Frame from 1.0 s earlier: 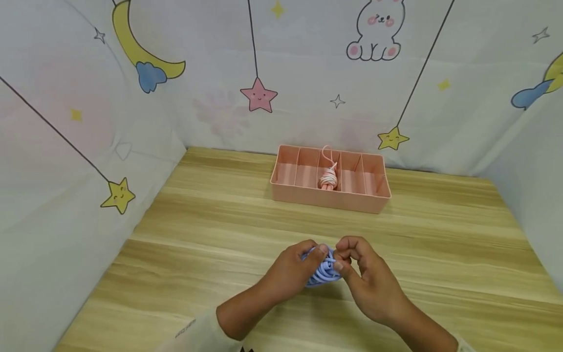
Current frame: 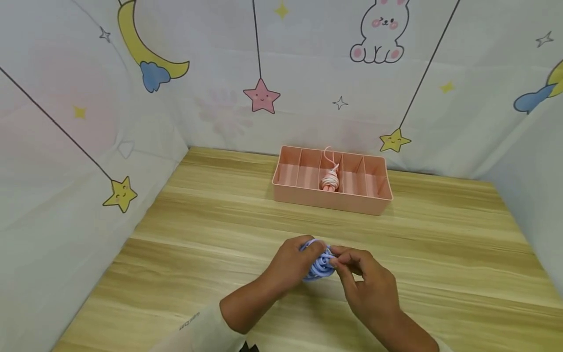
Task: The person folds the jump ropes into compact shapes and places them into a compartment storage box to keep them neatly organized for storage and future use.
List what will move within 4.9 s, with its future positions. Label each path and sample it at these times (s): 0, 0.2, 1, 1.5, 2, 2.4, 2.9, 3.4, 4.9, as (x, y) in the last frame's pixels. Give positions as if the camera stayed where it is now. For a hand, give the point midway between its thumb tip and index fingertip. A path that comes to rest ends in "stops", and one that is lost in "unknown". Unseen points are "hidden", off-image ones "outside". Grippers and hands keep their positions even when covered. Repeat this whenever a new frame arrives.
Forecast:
blue jump rope: (318, 262) (318, 262) (312, 255) (325, 258) (327, 254) (323, 240) (321, 242) (317, 235) (330, 214)
left hand: (320, 246) (317, 246) (312, 240) (327, 264) (325, 264) (321, 248) (319, 245) (314, 240) (312, 220)
right hand: (331, 258) (331, 262) (319, 256) (336, 250) (342, 262) (328, 253) (331, 248) (335, 244) (325, 235)

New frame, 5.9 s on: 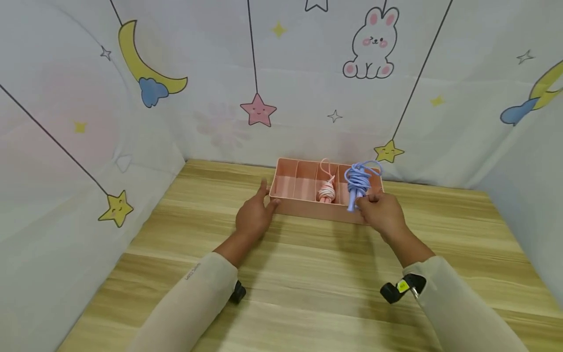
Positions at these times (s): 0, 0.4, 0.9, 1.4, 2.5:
right hand: (355, 205) (354, 197) (347, 194) (346, 196) (352, 198)

